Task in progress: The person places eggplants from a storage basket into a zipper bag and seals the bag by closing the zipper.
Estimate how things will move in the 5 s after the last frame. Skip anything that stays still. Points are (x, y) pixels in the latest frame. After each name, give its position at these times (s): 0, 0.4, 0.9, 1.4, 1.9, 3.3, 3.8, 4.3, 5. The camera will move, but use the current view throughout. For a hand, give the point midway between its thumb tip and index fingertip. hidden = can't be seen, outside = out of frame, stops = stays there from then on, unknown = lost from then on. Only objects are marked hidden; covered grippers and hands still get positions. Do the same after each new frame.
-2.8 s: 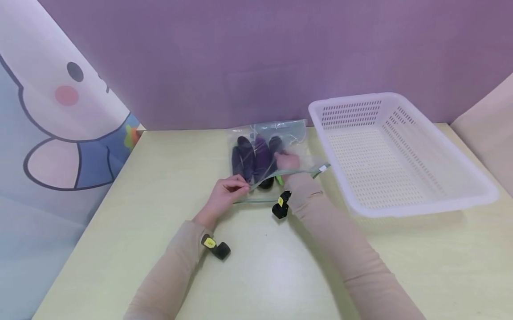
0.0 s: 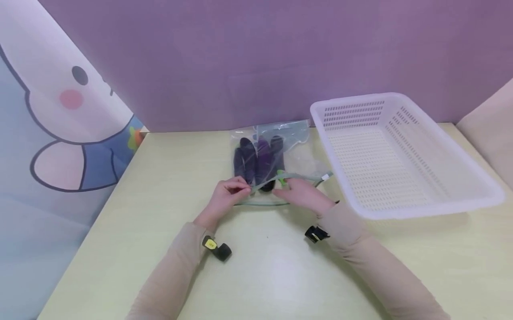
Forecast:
left hand: (250, 190) (250, 190) (248, 188) (247, 188) (257, 205) (234, 173) (240, 181) (261, 182) (303, 170)
right hand: (275, 185) (275, 193) (284, 194) (320, 170) (322, 172) stops

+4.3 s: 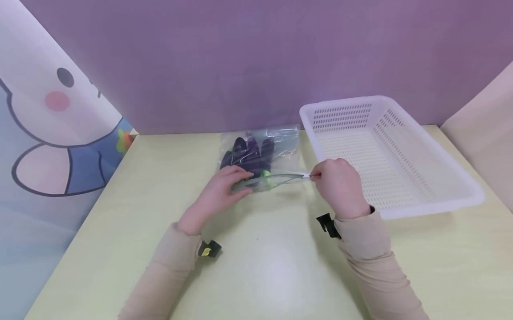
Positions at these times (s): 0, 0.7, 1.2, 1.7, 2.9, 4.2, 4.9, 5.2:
left hand: (250, 183) (293, 171) (300, 176) (302, 179) stops

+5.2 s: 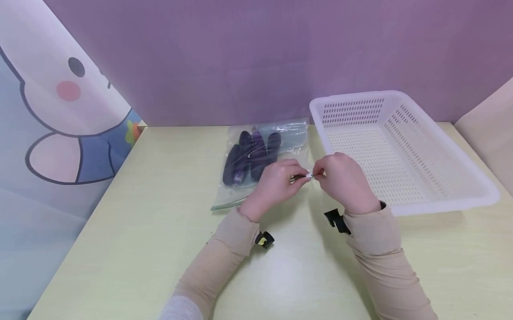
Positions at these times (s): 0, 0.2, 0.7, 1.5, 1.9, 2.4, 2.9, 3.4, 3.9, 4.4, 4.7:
left hand: (308, 176) (309, 178) (309, 180) (310, 180) (310, 181) (307, 182) (300, 184) (292, 186) (288, 187) (281, 188) (280, 187)

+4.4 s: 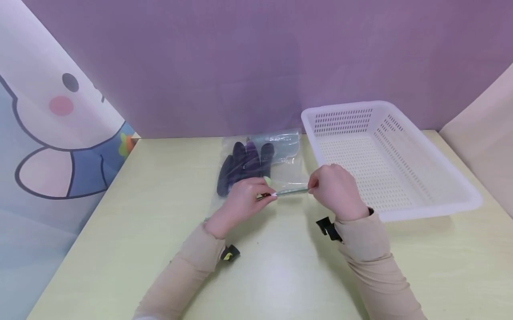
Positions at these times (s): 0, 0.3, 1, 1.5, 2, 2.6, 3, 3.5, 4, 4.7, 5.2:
left hand: (275, 196) (274, 195) (265, 196) (260, 195) (255, 197) (252, 197) (250, 196) (250, 197) (254, 199) stops
right hand: (310, 190) (310, 190) (310, 190) (310, 190) (311, 190) (311, 190) (312, 189) (297, 191) (277, 198) (284, 203) (283, 204)

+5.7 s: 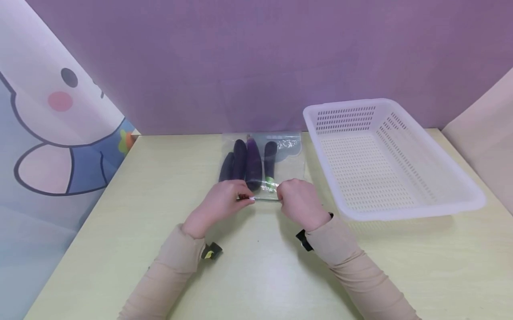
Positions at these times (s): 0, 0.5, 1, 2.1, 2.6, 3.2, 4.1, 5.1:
left hand: (252, 201) (251, 201) (249, 201) (243, 203) (241, 204) (238, 205) (233, 204) (224, 203)

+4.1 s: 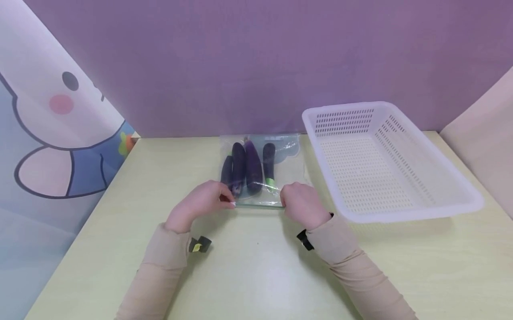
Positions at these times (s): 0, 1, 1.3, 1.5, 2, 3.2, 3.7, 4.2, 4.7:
left hand: (232, 206) (224, 205) (223, 205) (222, 205) (219, 205) (216, 208) (218, 216) stops
right hand: (294, 205) (295, 205) (294, 207) (294, 206) (293, 207) (293, 210) (294, 214) stops

